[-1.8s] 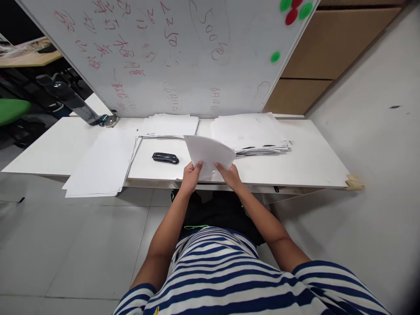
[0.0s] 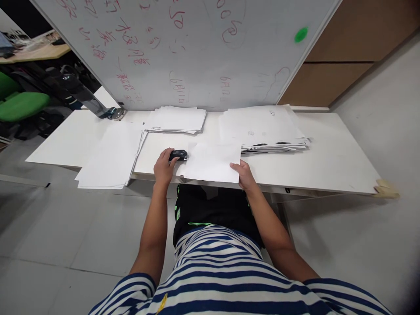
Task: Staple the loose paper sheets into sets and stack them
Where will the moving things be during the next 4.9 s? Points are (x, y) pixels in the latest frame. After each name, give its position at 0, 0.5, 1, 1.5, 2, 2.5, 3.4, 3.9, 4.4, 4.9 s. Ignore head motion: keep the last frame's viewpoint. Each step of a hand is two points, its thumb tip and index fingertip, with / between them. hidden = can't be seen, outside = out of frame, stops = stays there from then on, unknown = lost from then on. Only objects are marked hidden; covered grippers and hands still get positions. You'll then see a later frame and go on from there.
set of small white sheets: (211, 162) (206, 164) (206, 163) (204, 164) (209, 165) (239, 161) (214, 140) (176, 122) (174, 121) (173, 120)
left hand: (177, 157)/(174, 148) (181, 159)/(177, 150) (182, 136)/(181, 134) (193, 142)/(186, 139) (168, 144)/(174, 146) (178, 152)/(177, 148) (183, 158)/(180, 152) (182, 154)/(176, 153) stops
right hand: (229, 163)/(226, 161) (223, 166)/(219, 163) (220, 161)/(218, 159) (220, 163)/(218, 160) (228, 161)/(228, 159) (259, 162)/(258, 161) (234, 139)/(233, 137) (189, 121)/(195, 108) (185, 133)/(183, 134) (183, 133)/(182, 127)

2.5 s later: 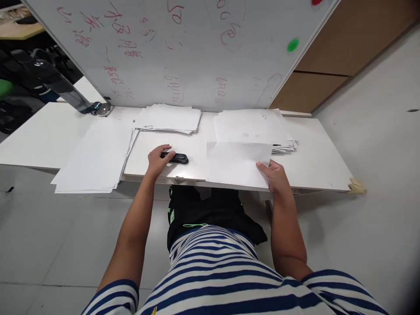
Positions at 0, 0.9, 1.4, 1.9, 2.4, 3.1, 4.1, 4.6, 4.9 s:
set of small white sheets: (238, 163) (215, 141) (174, 121) (171, 120) (170, 119) (174, 117) stops
set of small white sheets: hidden hidden hidden hidden hidden (249, 126) (219, 150) (209, 173) (214, 171)
large sheets with QR code and seal: hidden hidden hidden hidden hidden (264, 126) (246, 140) (235, 158) (241, 162)
left hand: (173, 152)/(172, 148) (179, 159)/(175, 153) (178, 155)/(171, 154) (177, 155)/(171, 153) (176, 155)/(170, 153) (174, 154)/(168, 149) (192, 163)/(196, 159) (205, 186)/(205, 183) (211, 189)/(212, 185)
right hand: (255, 163)/(254, 162) (232, 141)/(230, 138) (185, 121)/(191, 108) (180, 133)/(178, 134) (178, 132)/(177, 127) (234, 140)/(237, 134) (222, 165)/(215, 160) (213, 196)/(209, 189) (221, 197)/(214, 194)

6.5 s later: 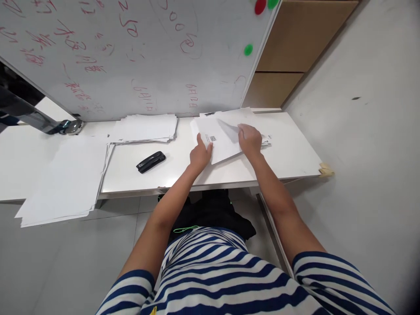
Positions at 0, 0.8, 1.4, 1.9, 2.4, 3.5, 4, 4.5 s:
black stapler: (151, 162) (156, 161) (158, 161) (159, 161) (155, 170) (158, 170) stops
set of small white sheets: (238, 125) (190, 158) (189, 160) (190, 159) (189, 166) (191, 158) (145, 117) hidden
large sheets with QR code and seal: (222, 140) (234, 134) stops
left hand: (211, 144)/(201, 135) (161, 163)/(155, 159) (160, 159)/(160, 158) (165, 157)/(162, 159) (153, 171)/(148, 159) (178, 166)/(177, 166) (144, 127)/(141, 129) unknown
right hand: (243, 130)/(237, 126) (186, 177)/(180, 173) (184, 179)/(178, 176) (184, 179)/(177, 176) (196, 169)/(189, 166) (202, 164)/(203, 163) (202, 165)/(203, 157) (202, 164)/(199, 160)

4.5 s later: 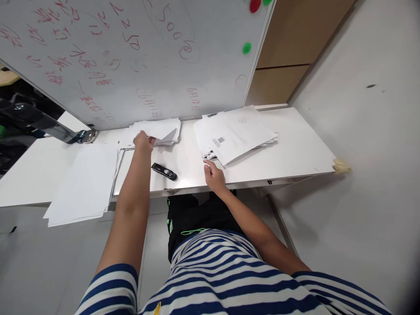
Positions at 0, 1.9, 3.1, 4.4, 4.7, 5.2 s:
large sheets with QR code and seal: (238, 133) (236, 126) (185, 135) (190, 132) (217, 159) (217, 186)
right hand: (206, 166)/(203, 162) (230, 133)/(231, 143) (210, 153)/(208, 151) (215, 175)/(218, 162) (234, 177)/(235, 174) (241, 191)/(241, 191)

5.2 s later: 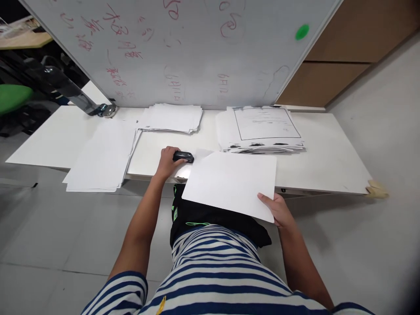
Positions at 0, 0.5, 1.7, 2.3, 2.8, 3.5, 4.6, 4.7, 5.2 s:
large sheets with QR code and seal: (232, 183) (230, 181) (219, 170) (220, 173) (219, 172) (232, 159) (99, 153) (102, 158) (95, 162)
left hand: (186, 160)/(183, 153) (186, 160)/(182, 152) (194, 136)/(192, 136) (197, 139)/(191, 135) (198, 140)/(192, 136) (177, 174)/(177, 169) (86, 184)/(93, 188) (93, 181)/(99, 187) (93, 183)/(86, 186)
right hand: (258, 193)/(256, 192) (256, 191)/(255, 187) (247, 176)/(242, 171) (241, 175)/(239, 178) (241, 176)/(239, 175) (267, 155)/(263, 153) (104, 127)/(104, 122) (102, 133)/(97, 123) (111, 161)/(107, 146)

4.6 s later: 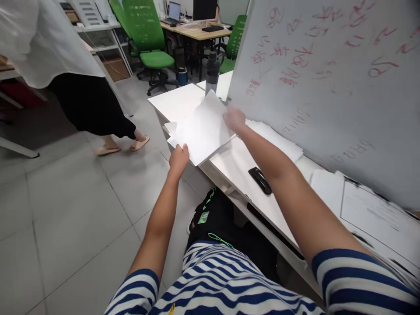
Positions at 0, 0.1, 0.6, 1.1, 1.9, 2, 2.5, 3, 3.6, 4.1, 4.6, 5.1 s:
bordered sheets with green sticky note: (381, 223) (381, 223) (381, 223) (381, 223) (383, 214) (383, 213) (373, 213) (381, 218) (373, 198) (329, 202) (335, 201) (349, 196)
left hand: (188, 144)/(186, 149) (189, 145)/(186, 150) (192, 148)/(186, 145) (297, 191)/(295, 185) (292, 188)/(284, 188) (292, 188)/(285, 187) (292, 189)/(285, 188) (293, 189)/(286, 189) (300, 191)/(297, 186) (320, 184)/(303, 180) (333, 191)/(313, 182) (343, 200)/(325, 193)
right hand: (226, 115)/(226, 111) (219, 117)/(221, 108) (211, 141)/(215, 128) (350, 212)/(368, 209) (387, 242)/(412, 236) (389, 241)/(406, 235) (356, 226)/(362, 216) (346, 219)/(360, 213) (400, 225)/(383, 237) outside outside (418, 248)/(415, 235)

